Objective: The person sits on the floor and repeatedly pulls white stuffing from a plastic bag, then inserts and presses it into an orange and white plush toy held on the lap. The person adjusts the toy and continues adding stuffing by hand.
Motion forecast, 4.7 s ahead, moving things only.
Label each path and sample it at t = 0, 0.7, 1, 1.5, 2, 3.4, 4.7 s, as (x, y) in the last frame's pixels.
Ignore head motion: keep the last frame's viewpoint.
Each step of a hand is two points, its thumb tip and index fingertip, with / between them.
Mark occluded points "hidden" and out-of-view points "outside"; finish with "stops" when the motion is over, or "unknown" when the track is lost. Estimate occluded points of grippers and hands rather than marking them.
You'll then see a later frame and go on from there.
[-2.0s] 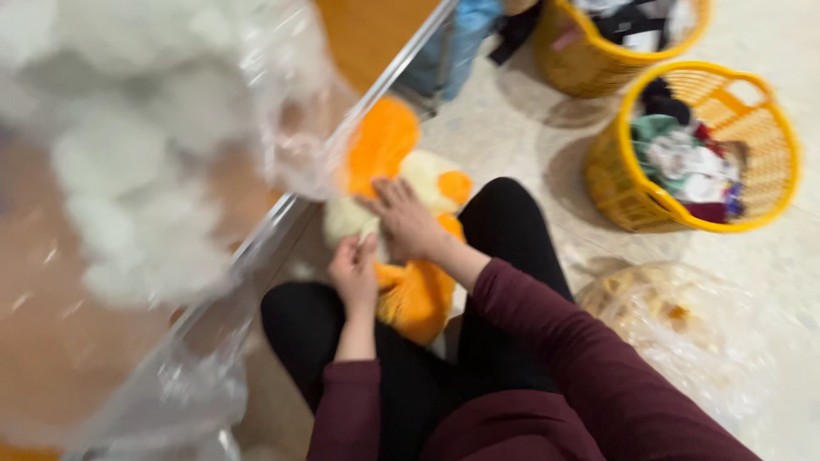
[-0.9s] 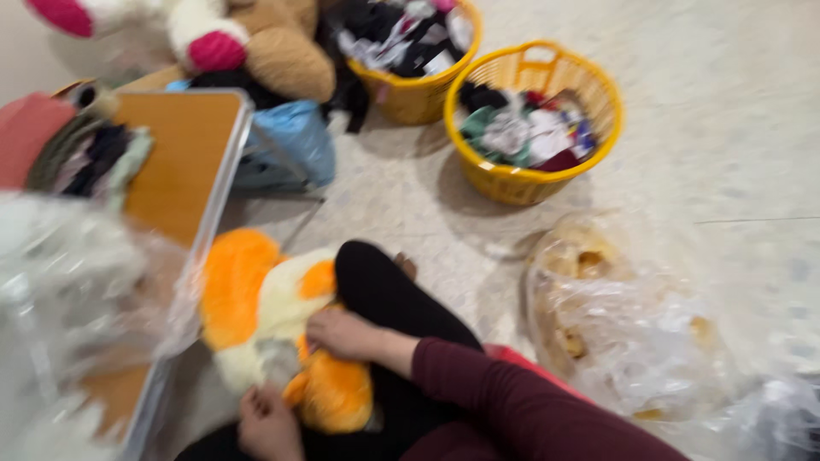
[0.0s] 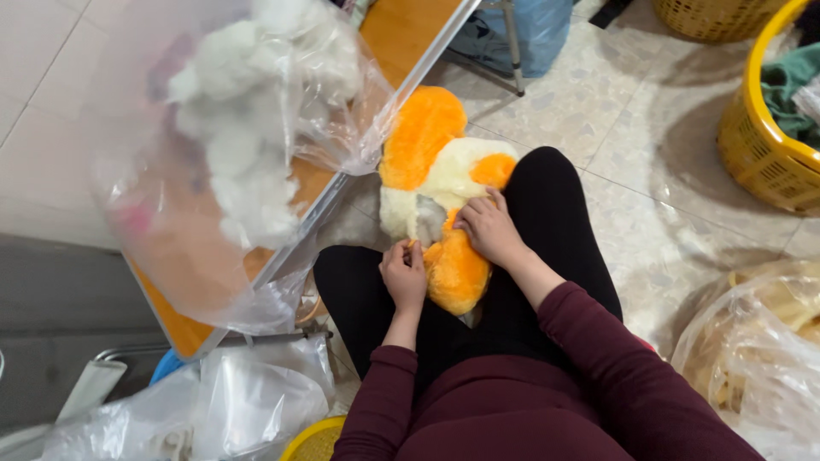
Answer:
orange and white plush toy: (442, 195) (429, 203) stops
left hand: (418, 243)/(412, 243) (411, 248)/(406, 242) (405, 238)/(398, 233) (397, 234)/(380, 218) (289, 235)/(241, 230) (387, 235)/(378, 218) (428, 266)/(430, 267)
right hand: (455, 223)/(461, 220) (456, 216)/(466, 206) (440, 257)/(437, 243) (439, 252)/(437, 248) (441, 251)/(441, 246) (442, 251)/(440, 245) (448, 247)/(447, 244)

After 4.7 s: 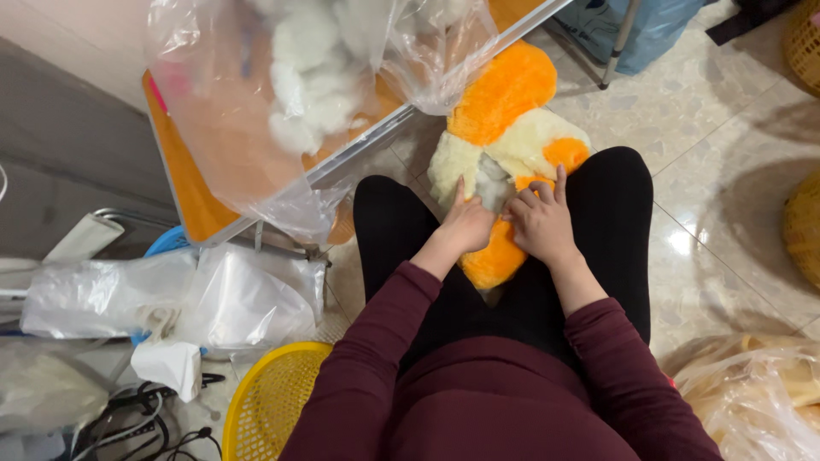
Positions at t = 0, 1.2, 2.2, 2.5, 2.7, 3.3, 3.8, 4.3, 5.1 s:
clump of white stuffing: hidden (341, 95) (352, 108) (364, 98) (370, 93) (495, 176) (493, 185) hidden hidden
left hand: (479, 228)/(480, 230) (327, 118)/(307, 93) (391, 129)/(355, 104) (388, 116)/(374, 118) (381, 116)/(380, 111) (485, 176)/(473, 171) (500, 208)/(505, 211) (505, 215)/(502, 185) (519, 236)/(509, 208)

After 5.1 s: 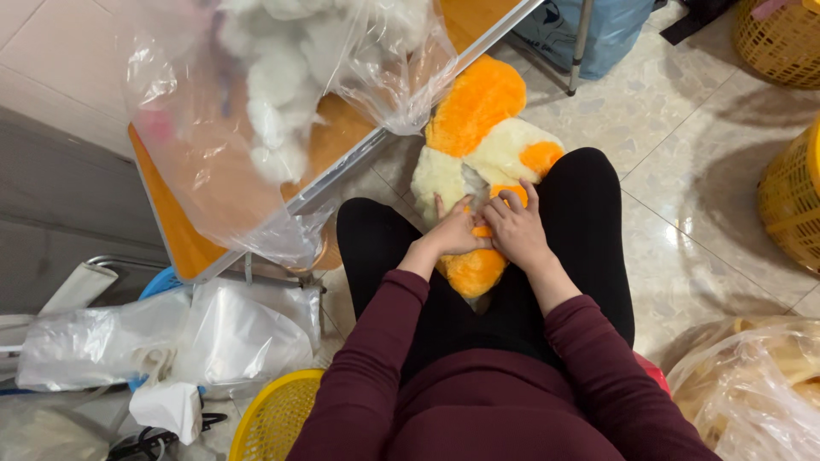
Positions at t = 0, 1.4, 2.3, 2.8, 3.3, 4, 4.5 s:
orange and white plush toy: (484, 177) (479, 174) (473, 174) (467, 170) (459, 168) (474, 155) (482, 158)
left hand: (497, 245)/(484, 219) (454, 203)/(445, 214) (453, 216)/(446, 221) (444, 212)/(440, 219) (440, 210)/(437, 219) (477, 238)/(454, 202) (462, 218)/(444, 192)
right hand: (491, 220)/(487, 213) (485, 221)/(484, 214) (458, 257)/(482, 242) (455, 236)/(465, 184) (462, 237)/(470, 213) (485, 130)/(505, 136) (493, 152)/(505, 149)

